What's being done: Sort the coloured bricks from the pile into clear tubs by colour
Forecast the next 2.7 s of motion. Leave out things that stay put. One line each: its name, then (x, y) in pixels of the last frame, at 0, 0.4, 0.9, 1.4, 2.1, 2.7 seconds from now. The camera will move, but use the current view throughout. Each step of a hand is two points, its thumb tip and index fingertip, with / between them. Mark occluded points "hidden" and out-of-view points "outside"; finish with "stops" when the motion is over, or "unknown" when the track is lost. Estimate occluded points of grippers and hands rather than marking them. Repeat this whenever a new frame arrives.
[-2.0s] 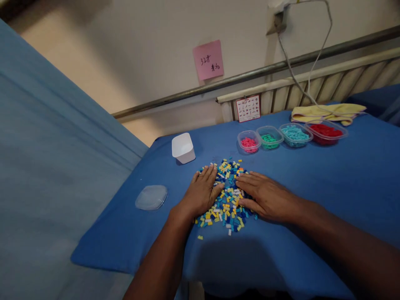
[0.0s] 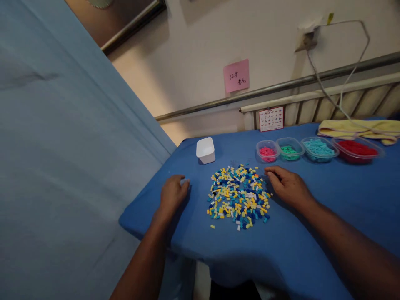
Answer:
clear plastic lid: (181, 187) (172, 192) (250, 185) (308, 190) (296, 183) (293, 180)
left hand: (188, 180)/(186, 177) (179, 191)/(179, 192) (257, 203)/(258, 202) (224, 224)/(225, 212) (256, 238)/(252, 202) (209, 154)/(218, 155)
right hand: (270, 174)/(264, 171) (273, 176)/(267, 173) (284, 182)/(277, 172) (317, 188)/(327, 169) (287, 189)/(279, 179) (259, 221)/(252, 214)

